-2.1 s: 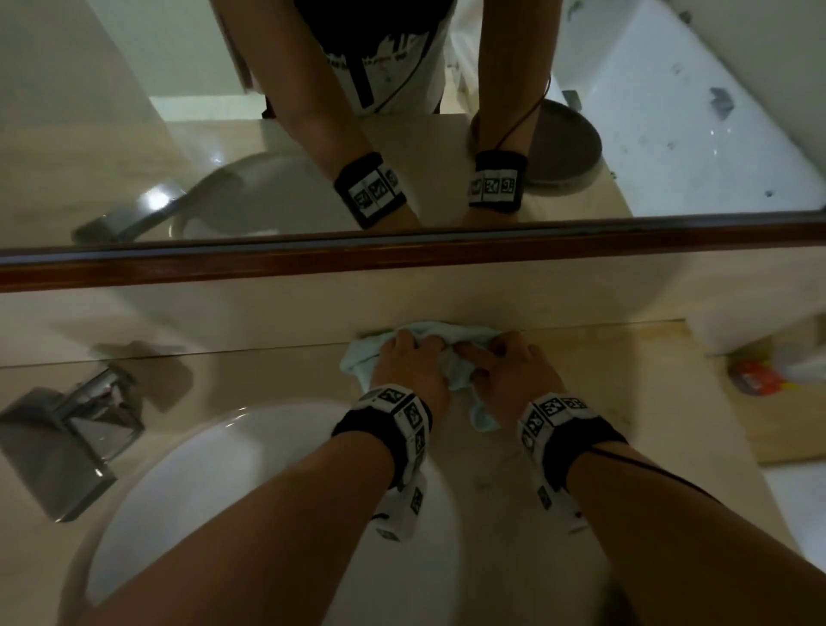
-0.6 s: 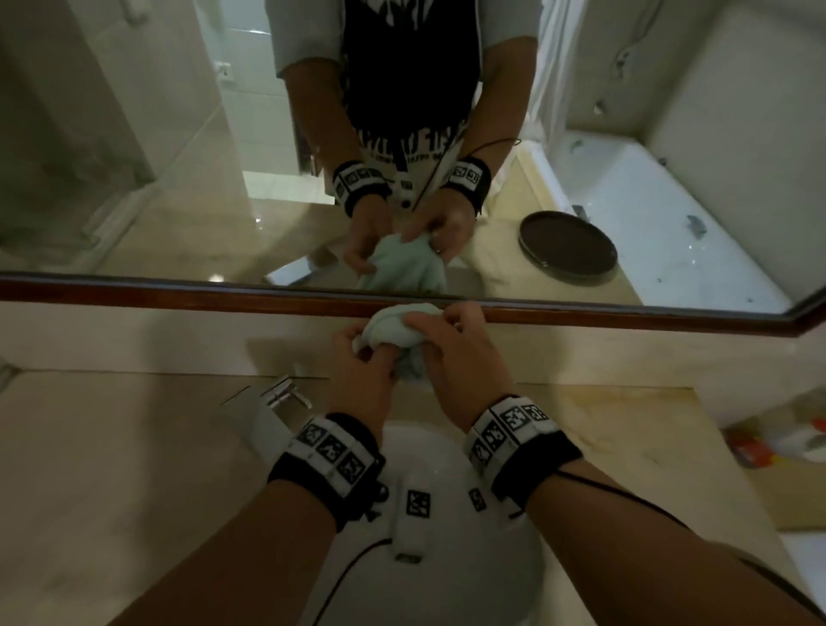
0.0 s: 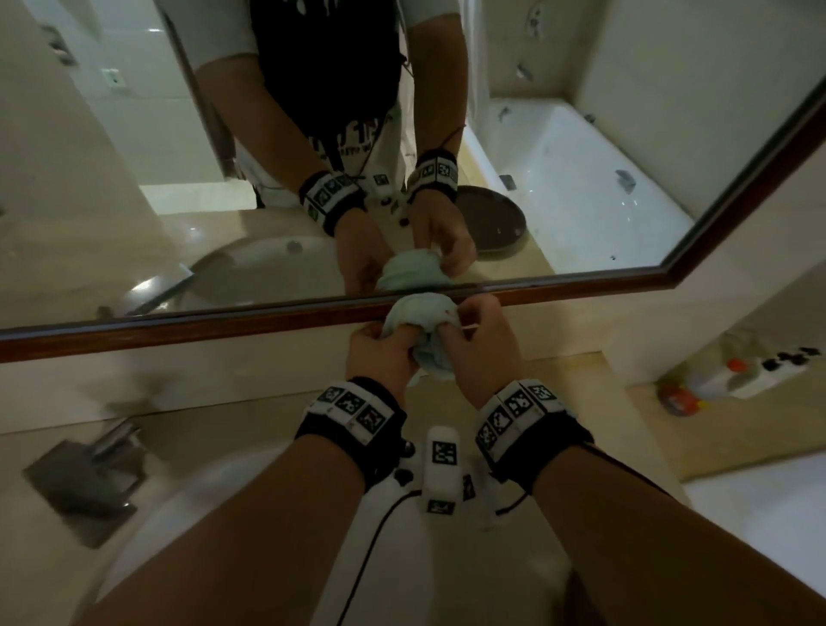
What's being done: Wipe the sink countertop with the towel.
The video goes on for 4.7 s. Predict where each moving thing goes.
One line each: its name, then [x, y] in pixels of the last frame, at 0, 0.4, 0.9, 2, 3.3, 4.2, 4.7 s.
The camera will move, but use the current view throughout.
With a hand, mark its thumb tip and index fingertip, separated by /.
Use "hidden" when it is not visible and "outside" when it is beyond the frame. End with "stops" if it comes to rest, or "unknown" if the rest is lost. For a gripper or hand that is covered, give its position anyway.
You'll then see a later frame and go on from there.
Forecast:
light green towel with blue pattern: [425, 328] [467, 350] [480, 366] [604, 319] [518, 364] [602, 360] [560, 417]
left hand: [422, 328]/[420, 335] [466, 362]/[442, 356] [468, 368]/[459, 369] [594, 319]/[587, 321] [527, 358]/[498, 350] [613, 365]/[600, 346] [563, 429]/[542, 430]
right hand: [444, 319]/[458, 313] [486, 351]/[489, 332] [498, 358]/[498, 347] [614, 313]/[621, 321] [575, 356]/[573, 357] [625, 353]/[623, 362] [585, 430]/[597, 423]

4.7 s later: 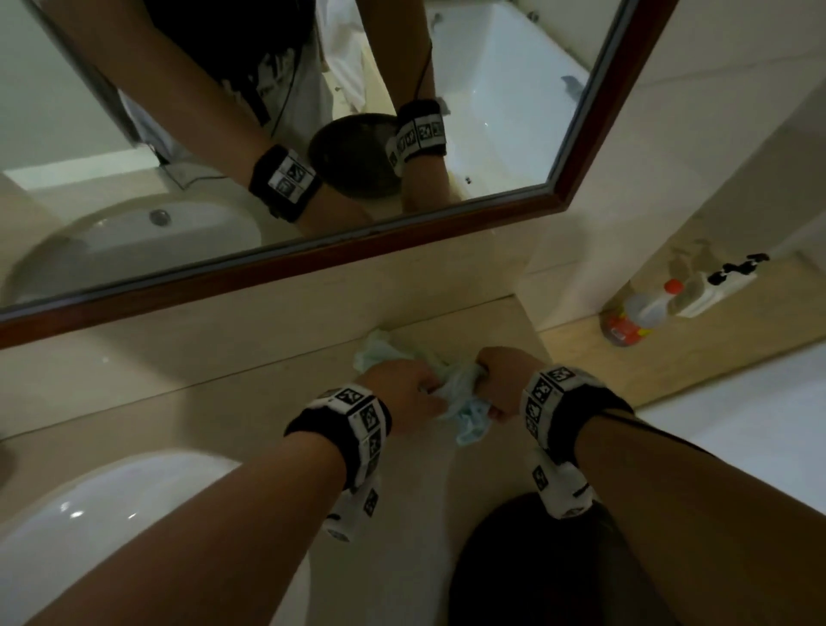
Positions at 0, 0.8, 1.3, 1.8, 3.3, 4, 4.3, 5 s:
light green towel with blue pattern: [447, 385] [368, 351] [421, 275] [52, 345] [512, 229] [106, 333] outside outside
left hand: [445, 401]/[426, 403] [364, 366]/[362, 351] [406, 342]/[409, 255] [36, 403]/outside [501, 240]/[498, 272] [78, 353]/[101, 357] outside outside
right hand: [480, 394]/[488, 386] [388, 360]/[409, 333] [425, 268]/[444, 258] [42, 332]/[98, 329] [540, 215]/[530, 222] [123, 322]/[107, 331] outside outside

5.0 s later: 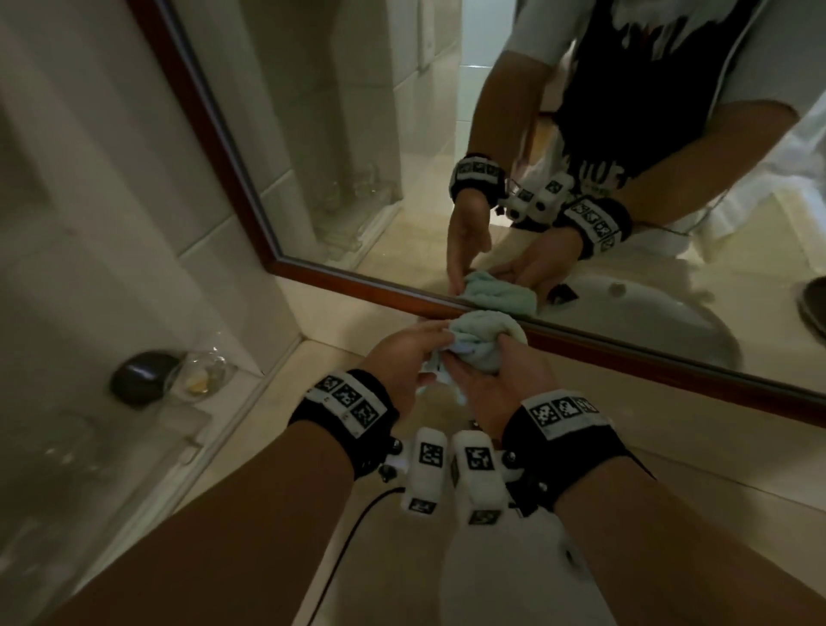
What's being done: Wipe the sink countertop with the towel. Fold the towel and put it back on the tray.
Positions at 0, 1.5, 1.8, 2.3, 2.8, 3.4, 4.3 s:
light green towel with blue pattern: [478, 341] [355, 345] [410, 364] [510, 386] [552, 402] [558, 412] [692, 471]
left hand: [452, 334]/[459, 324] [355, 334]/[348, 342] [404, 358]/[404, 359] [500, 350]/[492, 389] [548, 346]/[524, 382] [518, 363]/[522, 392] [527, 359]/[531, 388]
right hand: [481, 331]/[472, 322] [363, 349]/[369, 357] [409, 351]/[417, 360] [532, 370]/[529, 372] [591, 404]/[575, 407] [604, 427]/[580, 427] [783, 499]/[768, 487]

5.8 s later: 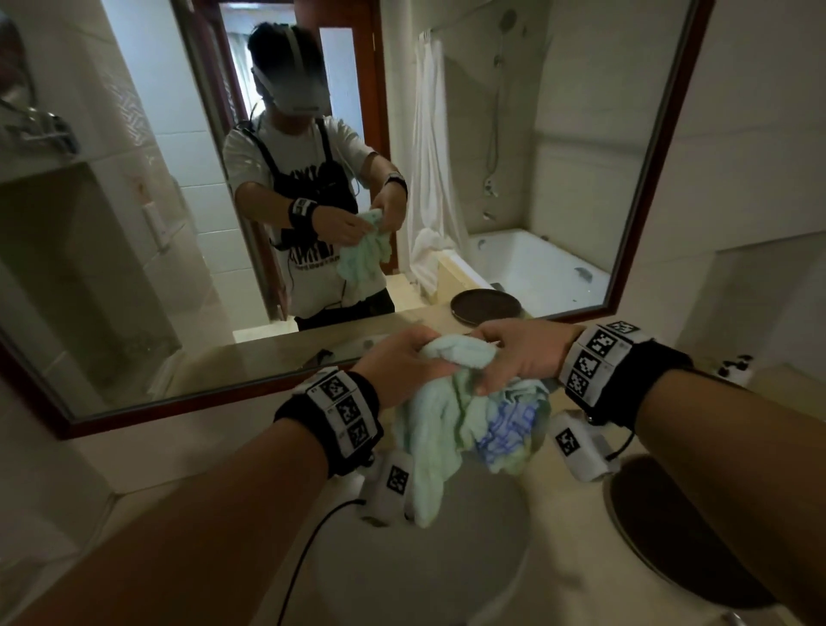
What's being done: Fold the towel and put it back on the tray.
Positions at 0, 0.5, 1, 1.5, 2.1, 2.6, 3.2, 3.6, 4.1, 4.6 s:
light green towel with blue pattern: [465, 413] [498, 392] [499, 394] [501, 392] [528, 415] [519, 407] [529, 432] [529, 416] [568, 446] [566, 378]
left hand: [459, 363]/[454, 361] [475, 368]/[472, 375] [483, 369]/[484, 330] [466, 337]/[483, 326] [497, 376]/[505, 371] [497, 384]/[489, 360] [498, 363]/[486, 373] [475, 363]/[469, 364] [503, 369]/[501, 366] [520, 337]/[522, 338]
right hand: [477, 400]/[470, 368] [512, 336]/[504, 326] [462, 293]/[478, 313] [474, 334]/[498, 336] [486, 361]/[502, 355] [511, 361]/[497, 359] [567, 377]/[570, 374] [589, 348]/[597, 349] [631, 370]/[634, 372] [614, 339]/[614, 340]

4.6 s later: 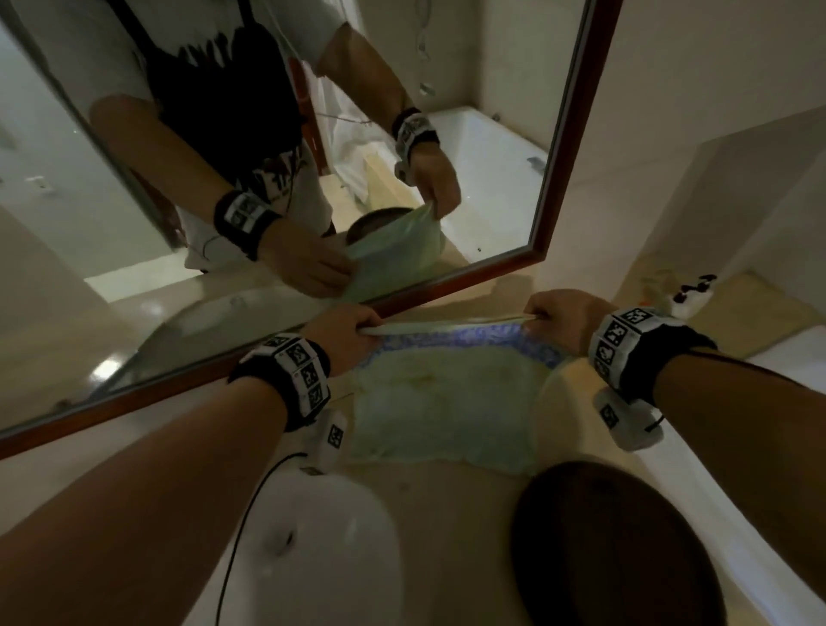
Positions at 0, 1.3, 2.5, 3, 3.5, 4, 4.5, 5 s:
light green towel with blue pattern: [449, 394] [450, 421] [427, 436] [403, 448] [392, 457] [453, 523] [632, 595] [632, 592]
left hand: [380, 333]/[383, 335] [394, 439]/[383, 435] [394, 446]/[369, 413] [390, 441]/[381, 448] [370, 455]/[350, 428] [420, 528]/[402, 473] outside/[569, 545] [594, 607]/[583, 594]
right hand: [526, 323]/[528, 320] [510, 411]/[522, 413] [474, 404]/[463, 376] [420, 426]/[433, 426] [405, 432]/[416, 442] [478, 506]/[464, 473] [667, 569]/[637, 513] [670, 552]/[663, 513]

